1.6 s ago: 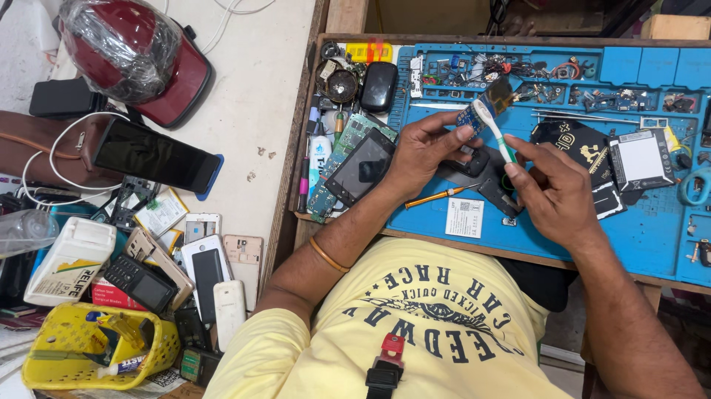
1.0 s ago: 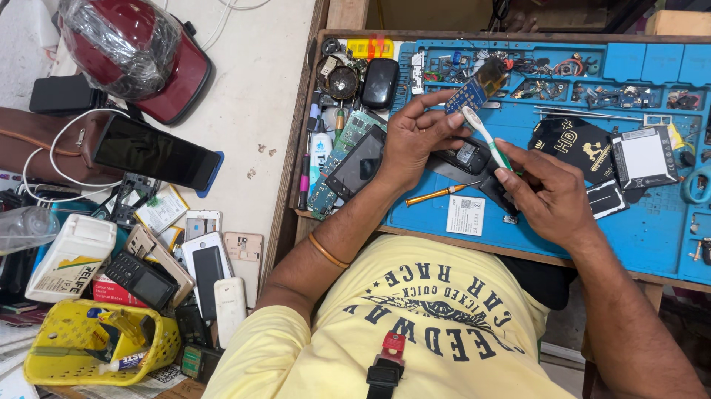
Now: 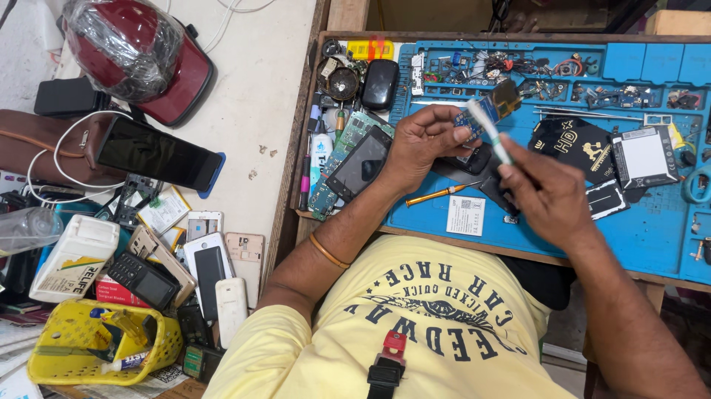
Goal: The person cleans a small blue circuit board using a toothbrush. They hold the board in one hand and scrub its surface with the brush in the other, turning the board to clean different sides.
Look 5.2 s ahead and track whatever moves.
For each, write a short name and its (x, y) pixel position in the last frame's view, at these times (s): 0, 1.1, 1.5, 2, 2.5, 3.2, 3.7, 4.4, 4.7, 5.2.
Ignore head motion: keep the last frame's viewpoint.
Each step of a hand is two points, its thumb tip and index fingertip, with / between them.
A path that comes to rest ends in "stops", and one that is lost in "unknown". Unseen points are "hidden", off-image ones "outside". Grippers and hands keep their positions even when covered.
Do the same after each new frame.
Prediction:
small blue circuit board: (489, 110) (495, 130) (486, 115) (482, 103) (468, 97) (471, 99) (471, 100) (478, 114) (469, 136) (456, 132)
green and white toothbrush: (500, 149) (507, 139) (504, 144) (486, 158) (497, 145) (488, 155) (505, 141) (483, 160) (472, 173) (482, 158)
left hand: (461, 133)/(463, 116) (470, 153)/(471, 138) (463, 140)/(461, 124) (457, 131)/(456, 116) (450, 130)/(446, 114) (453, 134)/(448, 116) (450, 134)/(446, 115) (442, 131)/(452, 121) (438, 148)/(446, 135) (443, 159)/(441, 121)
right hand: (505, 168)/(506, 134) (503, 168)/(506, 134) (504, 168)/(509, 134) (492, 177)/(493, 144) (494, 172)/(496, 140) (489, 176)/(492, 143) (500, 167)/(503, 136) (487, 184)/(489, 150) (477, 198)/(478, 164) (484, 184)/(486, 151)

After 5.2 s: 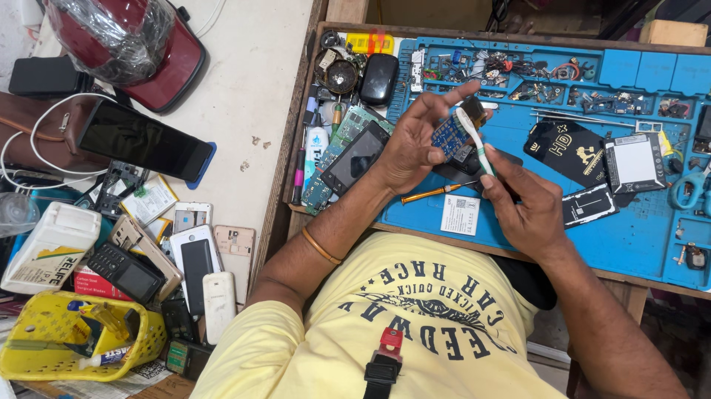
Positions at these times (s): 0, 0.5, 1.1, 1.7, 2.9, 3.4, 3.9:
small blue circuit board: (459, 127) (462, 124) (457, 127) (442, 118) (463, 133) (452, 117) (458, 121)
green and white toothbrush: (482, 155) (475, 167) (477, 162) (448, 181) (483, 157) (447, 175) (483, 153)
left hand: (445, 154)/(443, 116) (442, 160)/(456, 105) (438, 162)/(453, 96) (389, 123)/(451, 102) (439, 176)/(462, 115) (425, 143)/(444, 99) (440, 147)/(456, 94)
right hand: (483, 181)/(487, 148) (478, 192)/(480, 158) (479, 186)/(482, 153) (457, 202)/(455, 168) (479, 185)/(488, 149) (452, 200)/(451, 168) (481, 182)/(486, 149)

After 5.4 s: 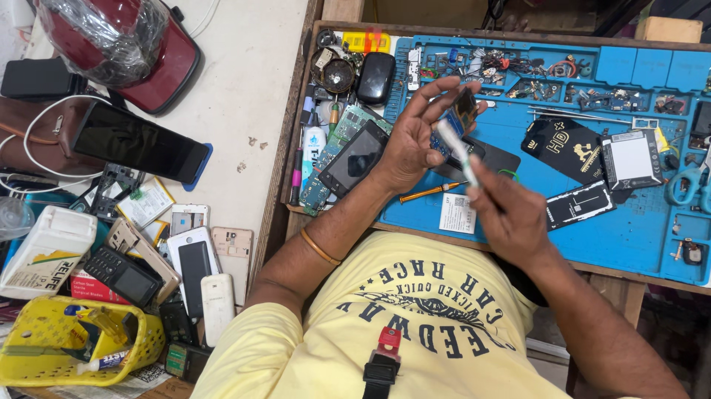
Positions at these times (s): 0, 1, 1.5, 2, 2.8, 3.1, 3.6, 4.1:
small blue circuit board: (455, 123) (449, 119) (448, 116) (446, 116) (467, 138) (494, 145) (488, 162) (483, 156)
green and white toothbrush: (468, 167) (472, 158) (467, 166) (468, 162) (535, 116) (532, 123) (531, 123) (511, 129)
left hand: (439, 161)/(455, 78) (436, 156)/(452, 78) (430, 154)/(449, 76) (431, 154)/(447, 76) (423, 126)/(484, 114) (455, 130)/(500, 120) (485, 177)/(494, 146) (484, 163)/(486, 160)
right hand: (472, 187)/(476, 154) (472, 186)/(477, 152) (467, 193)/(471, 157) (469, 188)/(474, 154) (520, 160)/(516, 141) (532, 151)/(521, 158) (523, 153)/(518, 160) (496, 170)/(498, 161)

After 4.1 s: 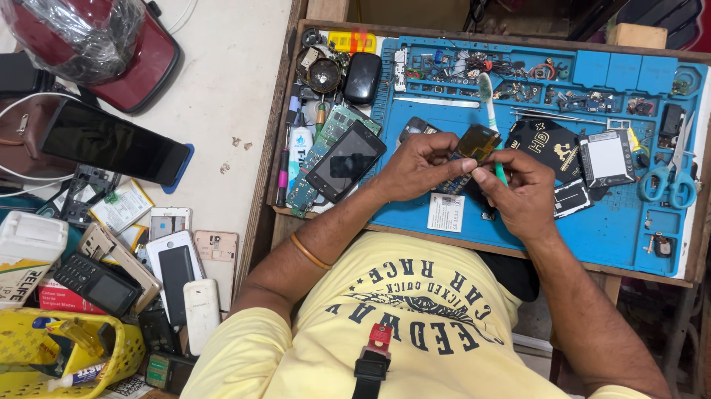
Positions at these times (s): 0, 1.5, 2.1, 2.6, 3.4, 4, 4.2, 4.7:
green and white toothbrush: (493, 132) (489, 132) (488, 136) (489, 137) (494, 133) (494, 139) (492, 137) (479, 144)
left hand: (468, 166)/(470, 162) (465, 160)/(467, 163) (456, 137)/(464, 145) (460, 152)/(464, 149) (468, 167)/(472, 127) (463, 161)/(470, 123) (466, 162)/(471, 124) (457, 145)/(454, 110)
right hand: (480, 173)/(481, 164) (482, 165)/(481, 171) (482, 164)/(475, 169) (482, 168)/(477, 169) (484, 165)/(483, 161) (481, 166)/(482, 165) (484, 164)/(482, 166) (472, 171)/(470, 175)

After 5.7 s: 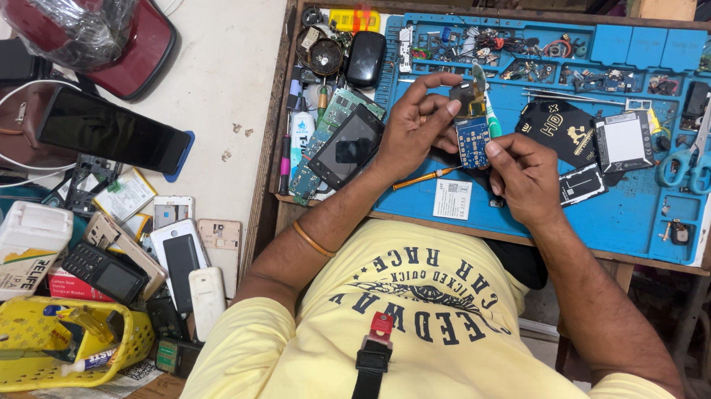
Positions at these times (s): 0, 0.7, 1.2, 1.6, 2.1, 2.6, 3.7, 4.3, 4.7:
small blue circuit board: (471, 124) (465, 130) (476, 148) (491, 146) (489, 149) (485, 148) (472, 133) (467, 128) (466, 124)
green and white toothbrush: (492, 119) (487, 123) (501, 113) (517, 110) (511, 112) (509, 116) (551, 116) (540, 113) (537, 113)
left hand: (456, 109)/(457, 78) (463, 120)/(463, 83) (465, 122)/(483, 96) (473, 144)/(482, 125) (473, 150)/(481, 129) (474, 147)/(473, 99) (475, 142)/(474, 97) (471, 133)/(463, 81) (466, 129)/(459, 80)
right hand: (492, 146)/(482, 154) (482, 154)/(476, 157) (494, 144)/(489, 147) (506, 137)/(501, 143) (498, 144)/(495, 146) (492, 148)/(494, 148) (496, 155)/(508, 141) (482, 160)/(510, 123) (476, 164)/(506, 132)

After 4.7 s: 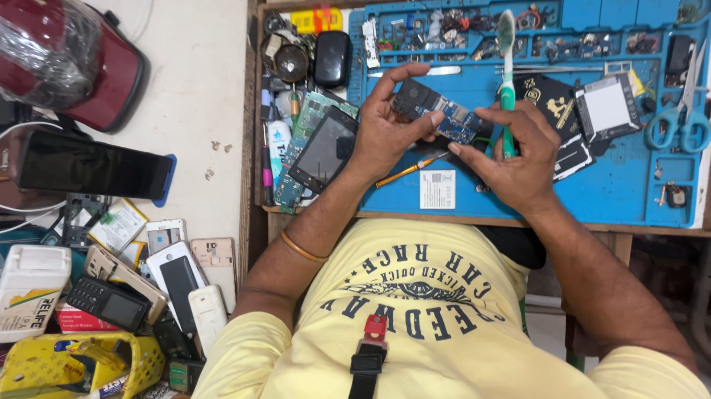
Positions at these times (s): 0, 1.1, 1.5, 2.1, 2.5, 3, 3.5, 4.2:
small blue circuit board: (438, 112) (435, 96) (442, 86) (443, 87) (445, 88) (455, 93) (443, 106) (437, 112)
green and white toothbrush: (508, 91) (474, 97) (476, 95) (478, 95) (481, 92) (474, 110) (466, 116) (461, 119)
left hand: (438, 117)/(424, 68) (440, 126)/(409, 41) (433, 116)/(407, 46) (436, 117)/(408, 46) (437, 120)/(412, 49) (434, 114)/(433, 73) (428, 106)/(429, 82) (419, 98)/(423, 105)
right hand: (453, 151)/(479, 115) (468, 135)/(466, 134) (473, 131)/(466, 126) (468, 136)/(468, 128) (474, 130)/(469, 127) (464, 140)/(464, 139) (457, 149)/(460, 149) (454, 156)/(457, 154)

